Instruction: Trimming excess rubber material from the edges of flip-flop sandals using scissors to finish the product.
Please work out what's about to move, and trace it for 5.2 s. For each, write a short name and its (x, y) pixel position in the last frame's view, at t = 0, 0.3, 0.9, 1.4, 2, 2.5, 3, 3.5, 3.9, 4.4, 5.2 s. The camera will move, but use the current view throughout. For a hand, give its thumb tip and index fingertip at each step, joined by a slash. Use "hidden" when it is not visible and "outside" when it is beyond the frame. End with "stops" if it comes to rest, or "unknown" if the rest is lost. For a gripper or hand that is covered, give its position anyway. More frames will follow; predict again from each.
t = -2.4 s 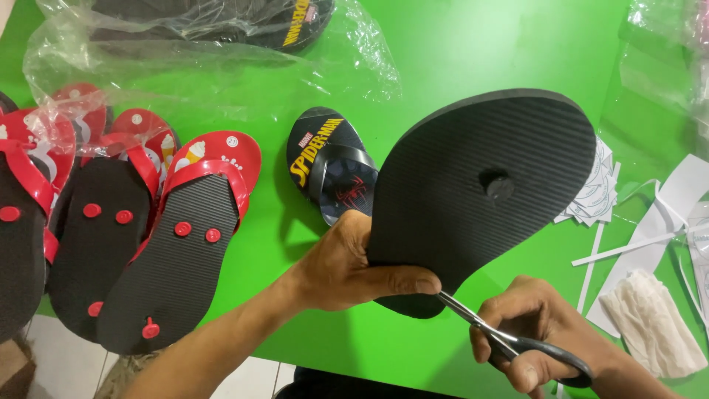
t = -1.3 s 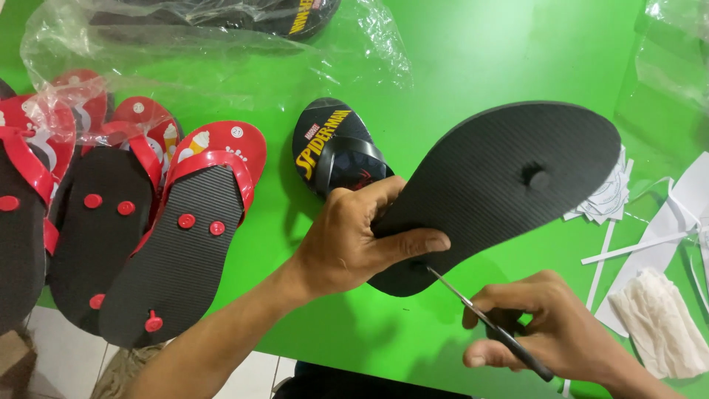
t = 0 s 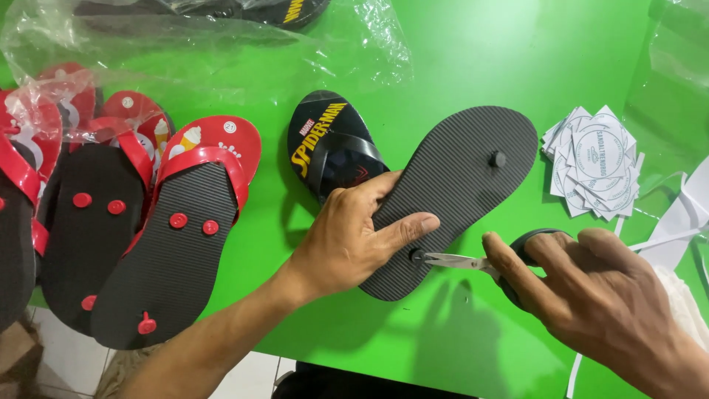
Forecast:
black Spider-Man flip-flop: (452, 199) (453, 211) (456, 222) (459, 232) (465, 223) (465, 204) (460, 206) (457, 207) (468, 207) (479, 204) (478, 213)
black-handled scissors: (491, 266) (494, 271) (494, 291) (503, 316) (512, 319) (515, 290) (505, 285) (503, 278) (506, 286) (517, 289) (512, 285)
left hand: (438, 219)/(431, 203) (440, 226)/(445, 203) (438, 233)/(450, 219) (438, 235)/(450, 233) (439, 284)/(455, 207) (441, 266)/(451, 213) (447, 260)/(450, 198) (445, 262)/(446, 196) (449, 273)/(459, 192) (449, 276)/(466, 186) (439, 281)/(449, 178)
right hand: (514, 264)/(493, 237) (503, 274)/(497, 244) (491, 286)/(491, 274) (479, 355)/(484, 326) (483, 359)/(486, 332) (498, 292)/(520, 275) (503, 295)/(522, 265) (528, 277)/(525, 262) (509, 293)/(519, 274) (508, 298)/(533, 278) (523, 290)/(528, 261)

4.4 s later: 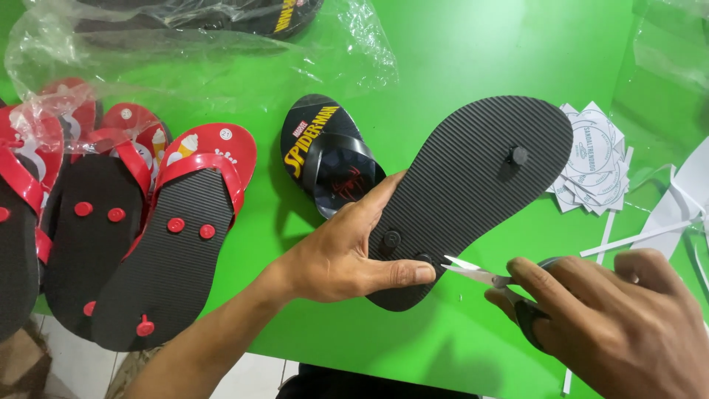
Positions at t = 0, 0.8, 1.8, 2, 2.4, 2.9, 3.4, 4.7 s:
black Spider-Man flip-flop: (462, 199) (464, 209) (464, 216) (466, 212) (463, 200) (458, 220) (465, 223) (454, 160)
black-handled scissors: (507, 284) (503, 280) (496, 288) (498, 291) (502, 279) (494, 279) (494, 291) (506, 297)
left hand: (433, 271)/(450, 183) (427, 277)/(436, 177) (429, 282)/(439, 186) (430, 280)/(442, 185) (430, 273)/(430, 174) (422, 284)/(433, 183) (431, 289)/(446, 190) (428, 249)/(401, 147)
right hand: (499, 293)/(522, 273) (514, 284)/(517, 256) (498, 283)/(496, 275) (476, 303)/(494, 284) (495, 286)/(509, 269) (543, 262)/(507, 256) (497, 283)/(499, 275) (478, 323)/(490, 289)

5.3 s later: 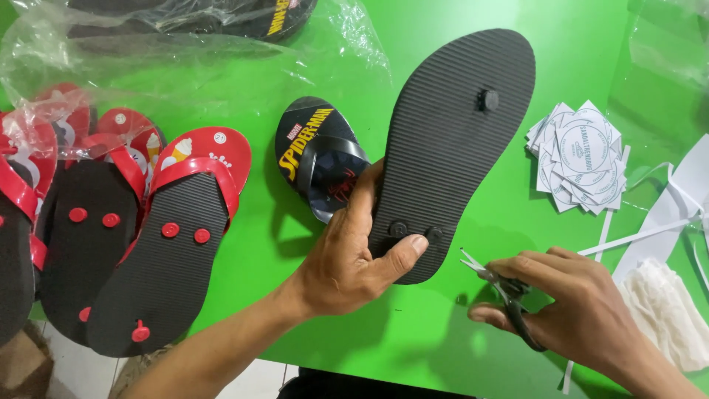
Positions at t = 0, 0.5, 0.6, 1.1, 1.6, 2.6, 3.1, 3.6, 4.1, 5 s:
black Spider-Man flip-flop: (449, 161) (490, 197) (494, 201) (496, 236) (489, 226) (464, 216) (426, 206) (422, 205) (429, 209) (423, 202)
black-handled scissors: (505, 293) (600, 242) (640, 237) (651, 225) (636, 233) (647, 215) (601, 225) (589, 230) (592, 225) (565, 262)
left hand: (418, 238)/(401, 163) (436, 252)/(433, 217) (441, 260)/(439, 217) (444, 268)/(452, 231) (417, 242)/(438, 221) (411, 239)/(412, 254) (379, 203)/(382, 203) (360, 213)/(376, 177) (380, 206)/(371, 174) (366, 203)/(360, 165)
right hand: (476, 324)/(486, 275) (537, 267)/(557, 228) (568, 251)/(592, 214) (587, 236)/(615, 193) (575, 255)/(605, 207) (575, 229)/(593, 191) (534, 255)/(543, 220) (529, 260)/(540, 227) (529, 256)/(540, 224) (517, 301)/(531, 226)

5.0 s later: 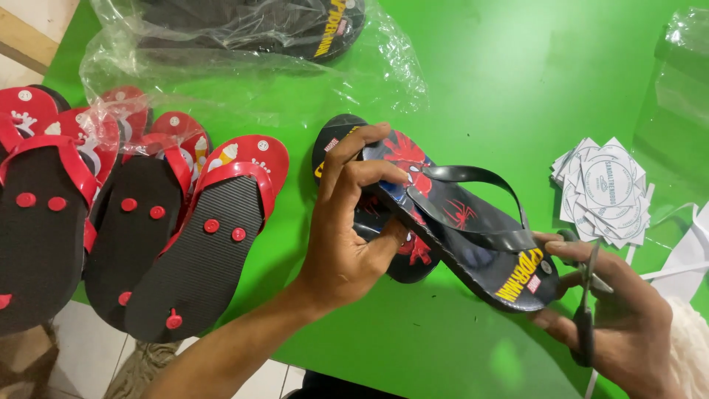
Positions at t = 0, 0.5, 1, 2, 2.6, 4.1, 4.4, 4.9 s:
black Spider-Man flip-flop: (452, 219) (458, 234) (464, 237) (436, 227) stops
black-handled scissors: (587, 290) (546, 308) (540, 307) (535, 318) (520, 313) (526, 310) (526, 310) (522, 306)
left hand: (401, 215)/(402, 179) (423, 234)/(420, 162) (436, 221)/(449, 208) (422, 219)/(439, 221) (419, 225)/(438, 216) (415, 235)/(435, 220) stops
right hand: (536, 325)/(554, 252) (511, 314)/(524, 284) (559, 357)/(552, 282) (542, 345)/(552, 310) (523, 329)/(531, 305) (533, 325)/(533, 301) (534, 324)/(533, 299) (528, 320)/(529, 295)

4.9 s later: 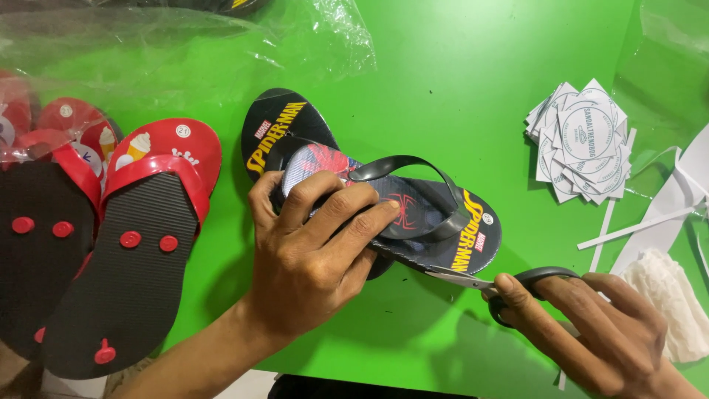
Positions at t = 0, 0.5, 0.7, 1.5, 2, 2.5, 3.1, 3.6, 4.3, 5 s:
black-handled scissors: (497, 287) (497, 287) (496, 288) (494, 288) (494, 289) (491, 287) (491, 288) (488, 287) (485, 284) (484, 282)
right hand: (505, 300)/(504, 277) (502, 301)/(504, 277) (504, 301)/(504, 278) (503, 302)/(502, 276) (507, 307)/(503, 276) (512, 317)/(499, 275) (505, 305)/(500, 274) (499, 305)/(496, 272) (497, 303)/(492, 268) (494, 297)/(488, 264)

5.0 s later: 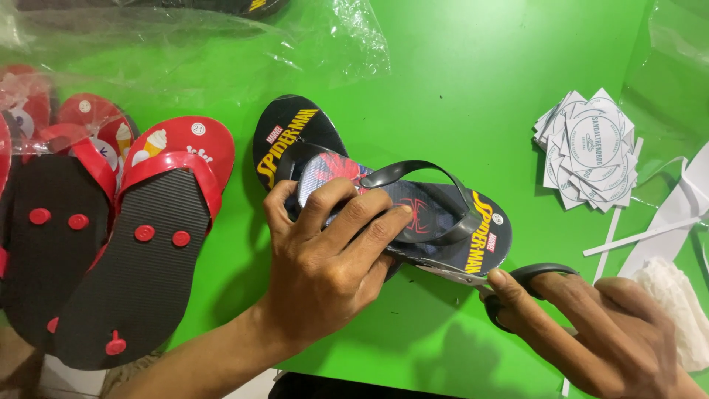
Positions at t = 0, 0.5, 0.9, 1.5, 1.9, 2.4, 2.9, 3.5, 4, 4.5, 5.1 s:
black-handled scissors: (493, 284) (492, 285) (490, 283) (488, 283) (485, 280) (484, 281) (483, 280) stops
right hand: (502, 299)/(498, 266) (508, 301)/(498, 267) (497, 299)/(494, 264) (503, 298)/(494, 265) (495, 296)/(489, 264) stops

